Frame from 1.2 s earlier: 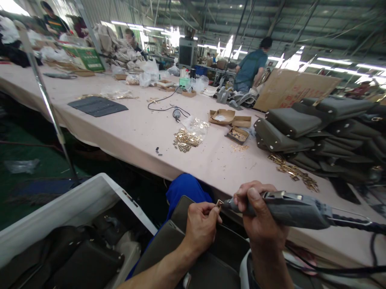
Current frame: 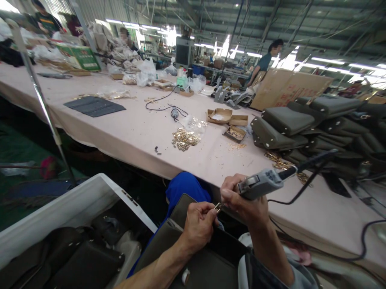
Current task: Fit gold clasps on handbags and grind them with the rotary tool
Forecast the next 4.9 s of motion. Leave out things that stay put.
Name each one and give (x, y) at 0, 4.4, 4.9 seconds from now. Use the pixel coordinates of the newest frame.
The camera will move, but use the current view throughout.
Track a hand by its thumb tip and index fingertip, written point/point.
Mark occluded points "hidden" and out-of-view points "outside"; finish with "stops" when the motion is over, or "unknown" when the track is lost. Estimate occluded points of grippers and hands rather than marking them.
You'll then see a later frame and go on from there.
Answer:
gray corded rotary tool: (253, 186) (250, 155) (250, 155)
right hand: (222, 191)/(227, 195) (247, 146)/(249, 150) (249, 144)/(249, 149)

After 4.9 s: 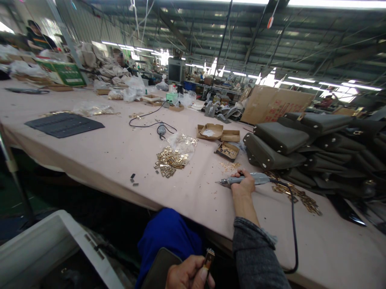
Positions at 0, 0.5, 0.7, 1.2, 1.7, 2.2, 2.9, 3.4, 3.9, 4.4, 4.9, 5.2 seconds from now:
gray corded rotary tool: (247, 180) (247, 180) (249, 180) (302, 240) outside outside (246, 283) (302, 231) (267, 209) (271, 218) stops
right hand: (244, 167)/(245, 173) (243, 167)/(245, 173) (246, 167)/(248, 172) (286, 227)/(291, 233) outside outside outside (287, 219)/(292, 223) (263, 218)/(271, 218) (231, 287)/(223, 273) outside outside

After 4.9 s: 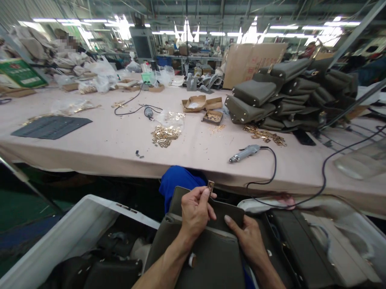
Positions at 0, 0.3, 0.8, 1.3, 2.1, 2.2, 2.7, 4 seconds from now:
olive handbag with gold clasp: (202, 245) (206, 260) (209, 250) (284, 266) outside outside outside outside
left hand: (211, 187)/(214, 190) (187, 188)/(186, 178) (172, 213)/(176, 216) (232, 201)/(229, 200) (248, 228)/(244, 217) stops
right hand: (226, 215)/(224, 211) (228, 221)/(226, 214) (229, 222)/(223, 215) (348, 262)/(333, 237) outside outside outside outside

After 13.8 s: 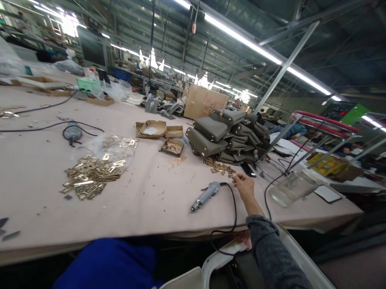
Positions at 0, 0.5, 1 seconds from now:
small gold clasp piece: (233, 176) (245, 204) outside
right hand: (234, 174)/(234, 175) (241, 208)/(244, 211) outside

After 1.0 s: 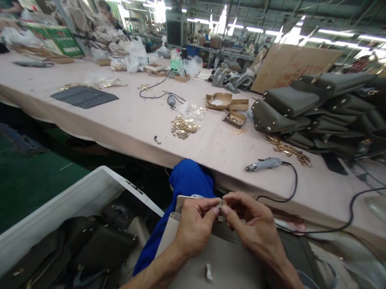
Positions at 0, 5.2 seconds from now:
beige handbag: (205, 257) (181, 216)
small gold clasp piece: (221, 206) (215, 195)
left hand: (223, 208)/(227, 200) (222, 200)/(217, 200)
right hand: (225, 208)/(223, 201) (216, 189)/(216, 199)

